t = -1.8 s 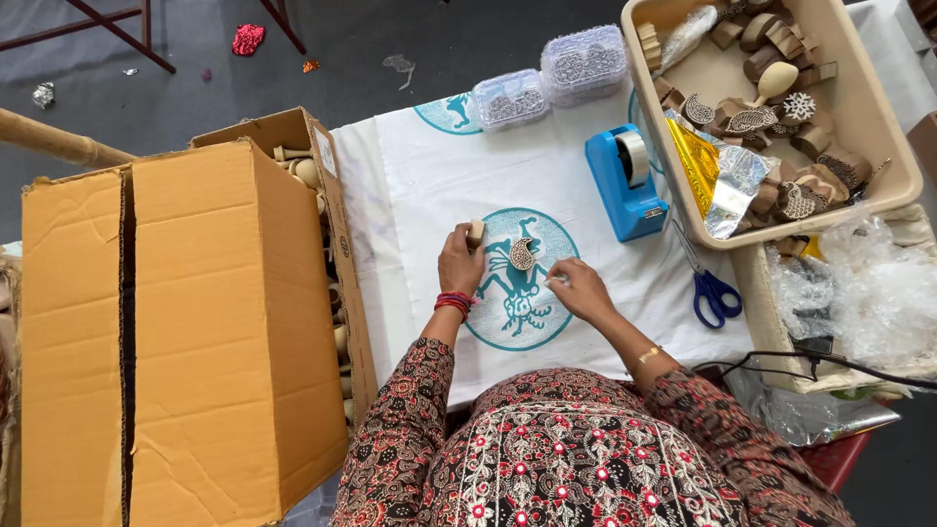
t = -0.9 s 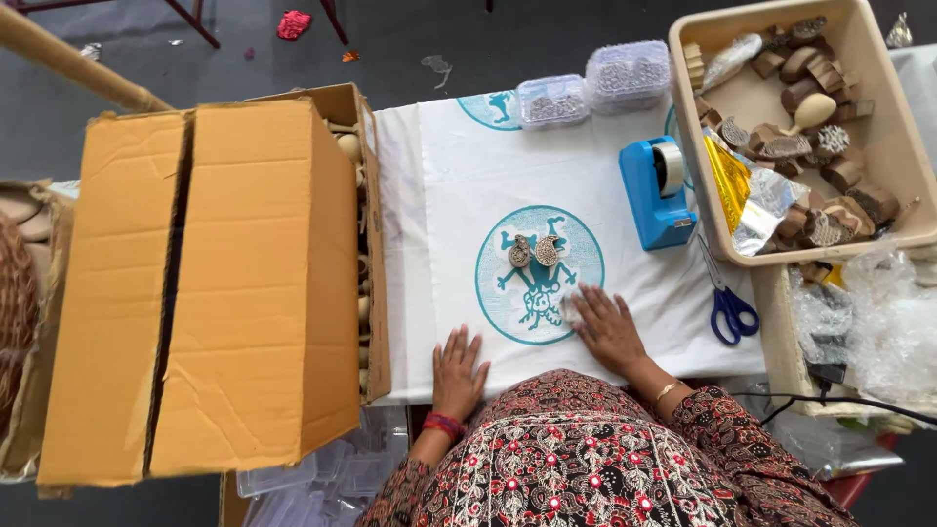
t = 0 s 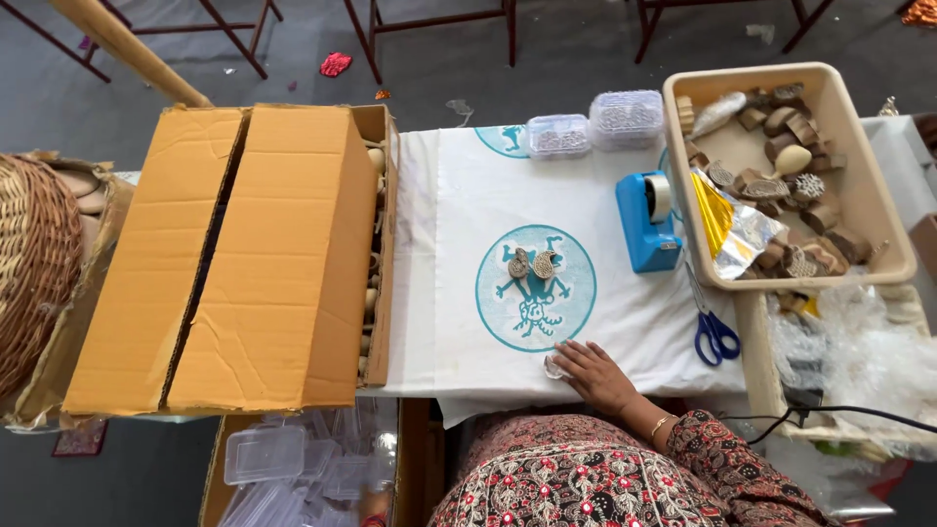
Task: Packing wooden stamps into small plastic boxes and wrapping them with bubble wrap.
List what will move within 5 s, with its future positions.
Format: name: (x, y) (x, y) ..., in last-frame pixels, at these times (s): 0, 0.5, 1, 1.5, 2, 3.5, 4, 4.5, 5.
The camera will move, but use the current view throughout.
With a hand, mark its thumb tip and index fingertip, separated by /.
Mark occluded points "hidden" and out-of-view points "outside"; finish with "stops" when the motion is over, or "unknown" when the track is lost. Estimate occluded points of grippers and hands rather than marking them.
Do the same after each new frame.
small clear plastic box: hidden hidden hidden (415, 439) (547, 319) (502, 269) (491, 267) (497, 267) (515, 261)
small white wiping cloth: (555, 366) (553, 364) (552, 353) (578, 313) (586, 303) (522, 215) (515, 218) (518, 217) (538, 220)
right hand: (566, 380)/(553, 356) (565, 375)/(551, 354) (565, 362)/(555, 346) (581, 305)/(571, 299) (574, 318)/(559, 293) (510, 264)/(503, 234) (509, 254)/(505, 223) (513, 257)/(509, 228) (533, 259)/(530, 229)

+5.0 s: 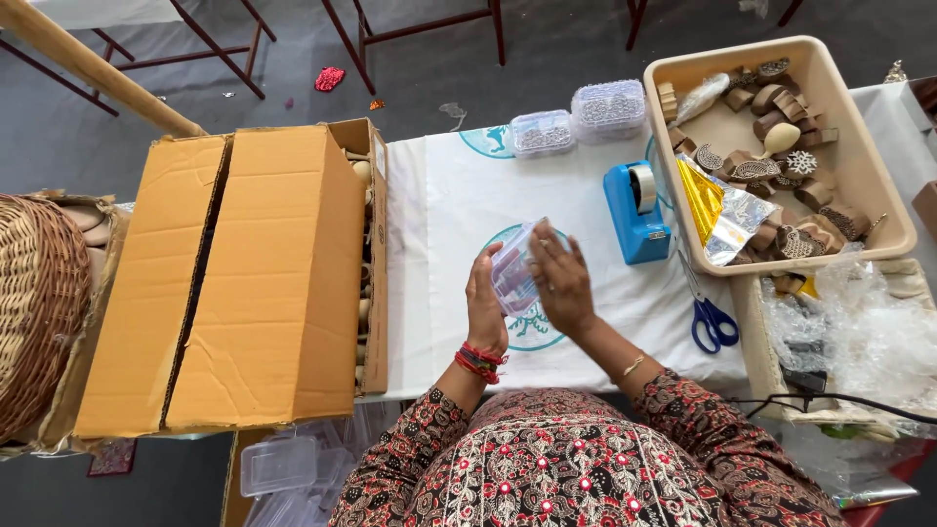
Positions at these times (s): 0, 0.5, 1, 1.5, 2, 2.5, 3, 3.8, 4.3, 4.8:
small clear plastic box: (518, 269) (529, 269) (526, 266) (524, 269) (523, 273) (529, 261) (532, 259) (516, 251) (531, 242) (520, 249)
left hand: (480, 258)/(498, 242) (493, 256)/(511, 242) (491, 257)/(509, 242) (486, 264)/(502, 246) (483, 266)/(500, 251) (490, 253)/(507, 238) (482, 257)/(502, 242) (473, 255)/(487, 235) (478, 246)/(499, 227) (495, 244)/(499, 229)
right hand: (536, 266)/(532, 236) (546, 259)/(541, 230) (548, 272)/(542, 242) (544, 272)/(535, 243) (541, 283)/(531, 254) (540, 289)/(528, 262) (515, 298)/(504, 270) (526, 304)/(522, 273) (504, 287)/(491, 259) (526, 249)/(523, 218)

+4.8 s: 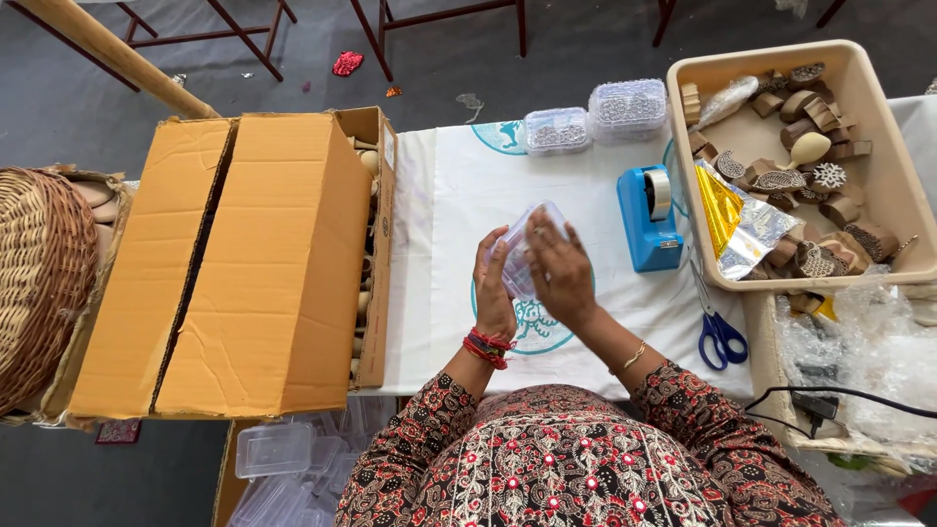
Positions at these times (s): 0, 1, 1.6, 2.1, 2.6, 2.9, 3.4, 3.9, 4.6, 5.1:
small clear plastic box: (527, 252) (520, 250) (515, 264) (520, 266) (517, 272) (522, 263) (521, 278) (519, 265) (521, 264) (520, 275)
small white wiping cloth: hidden hidden (543, 221) (512, 289) (504, 287) (499, 286) (548, 244) (511, 309) (504, 295) (544, 244)
left hand: (501, 246)/(507, 230) (483, 248)/(497, 232) (489, 260)/(501, 243) (471, 260)/(496, 248) (483, 270)/(501, 252) (476, 267)/(495, 250) (483, 270)/(502, 253) (466, 265)/(488, 247) (472, 262)/(497, 248) (478, 267)/(502, 253)
right hand: (533, 252)/(532, 221) (539, 285)/(538, 253) (535, 256)/(534, 226) (518, 318)/(505, 300) (540, 273)/(533, 250) (506, 314)/(496, 293) (541, 260)/(538, 242) (506, 318)/(498, 302) (506, 312)/(499, 301) (537, 266)/(533, 257)

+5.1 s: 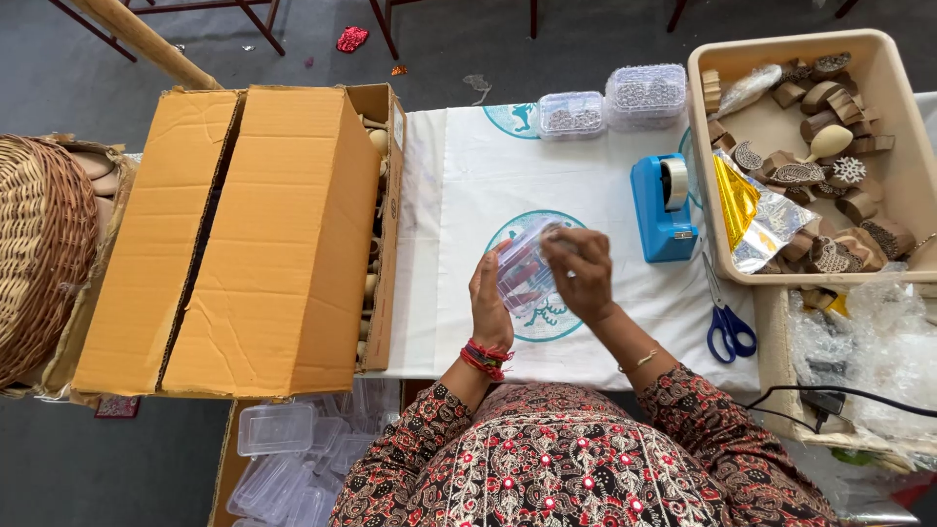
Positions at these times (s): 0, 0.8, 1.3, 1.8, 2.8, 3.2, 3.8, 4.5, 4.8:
small clear plastic box: (527, 265) (519, 254) (529, 264) (525, 254) (527, 255) (536, 265) (513, 244) (546, 271) (542, 257)
small white wiping cloth: (553, 234) (558, 268) (547, 247) (547, 276) (534, 292) (571, 234) (568, 279) (611, 249) (570, 281)
left hand: (485, 256)/(510, 242) (496, 254)/(499, 234) (496, 259)/(513, 242) (484, 256)/(498, 237) (481, 255)/(498, 239) (502, 261)/(513, 245) (468, 252)/(488, 229) (547, 298)/(543, 266) (544, 279)/(531, 246)
right hand: (545, 256)/(542, 247) (542, 264)/(543, 258) (530, 258)/(530, 254) (538, 279)/(540, 274) (532, 305)/(527, 297) (560, 242)/(557, 234) (539, 287)/(537, 274) (589, 271)/(589, 252) (561, 275)/(555, 261)

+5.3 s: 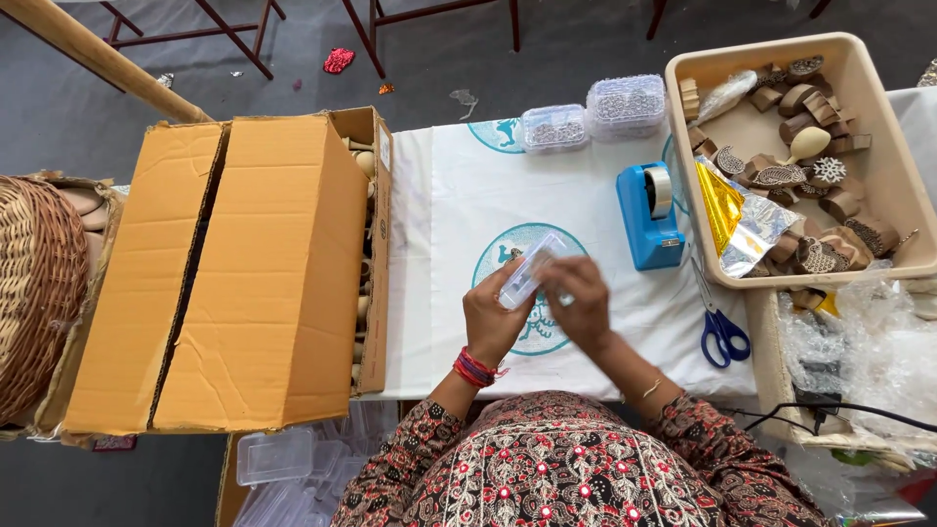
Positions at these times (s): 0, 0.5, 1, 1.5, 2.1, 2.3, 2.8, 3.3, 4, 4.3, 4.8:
small clear plastic box: (531, 271) (536, 269) (536, 269) (538, 271) (535, 272) (532, 273) (534, 274) (547, 275) (528, 278) (528, 272) (556, 281)
small white wiping cloth: (559, 290) (542, 297) (536, 318) (538, 319) (558, 298) (585, 261) (586, 263) (580, 255) (538, 270) (529, 283) (585, 272)
left hand: (539, 288)/(523, 256) (540, 289)/(528, 255) (541, 289)/(524, 255) (538, 288)/(526, 256) (536, 290)/(525, 256) (538, 291)/(525, 258) (542, 291)/(528, 258) (551, 306)/(539, 264) (545, 288)/(530, 249) (544, 279)/(531, 242) (558, 298)/(550, 253)
right hand: (544, 281)/(541, 271) (532, 296)/(529, 285) (527, 309)/(522, 298) (523, 312)/(521, 304) (534, 292)/(535, 284) (558, 255)/(562, 247) (560, 251)/(563, 251) (585, 238)/(564, 228) (536, 266)/(542, 220) (531, 275)/(528, 234) (579, 257)/(558, 227)

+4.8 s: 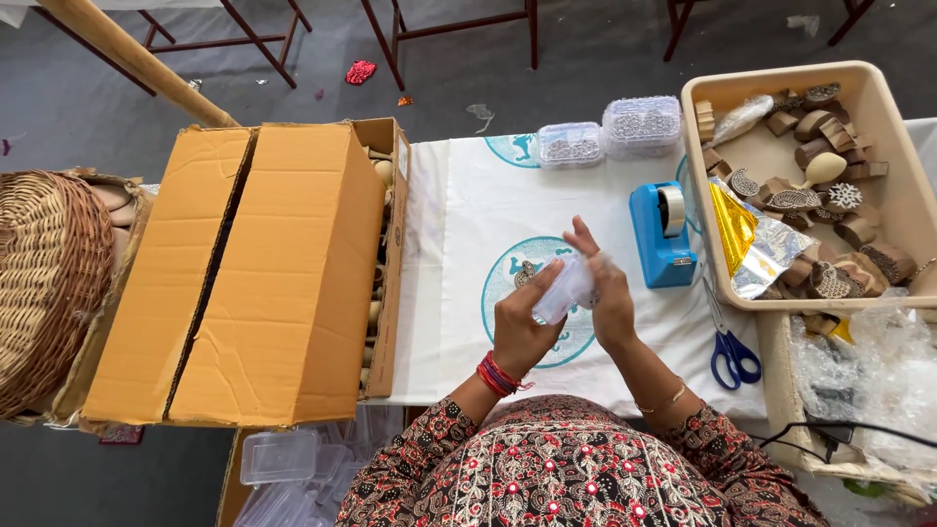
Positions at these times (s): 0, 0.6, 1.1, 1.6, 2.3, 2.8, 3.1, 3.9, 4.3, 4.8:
small clear plastic box: (565, 287) (556, 273) (540, 286) (550, 286) (540, 291) (533, 298) (536, 293) (543, 285) stops
small white wiping cloth: (594, 278) (527, 313) (550, 270) (551, 273) (552, 278) (556, 280) (549, 298) (564, 313) (555, 336) (551, 337)
left hand: (567, 304)/(561, 259) (556, 298)/(548, 268) (555, 296)/(543, 258) (558, 300)/(545, 255) (560, 309)/(545, 263) (549, 307)/(534, 264) (547, 313)/(535, 264) (546, 309)/(530, 266) stops
right hand: (589, 264)/(569, 233) (525, 305)/(511, 268) (550, 260)/(550, 220) (570, 235)/(532, 247) (550, 274)/(536, 256) (549, 275)/(539, 231) (539, 293)/(522, 256) (537, 305)/(542, 295) (533, 321)/(534, 312) (531, 324)/(528, 312)

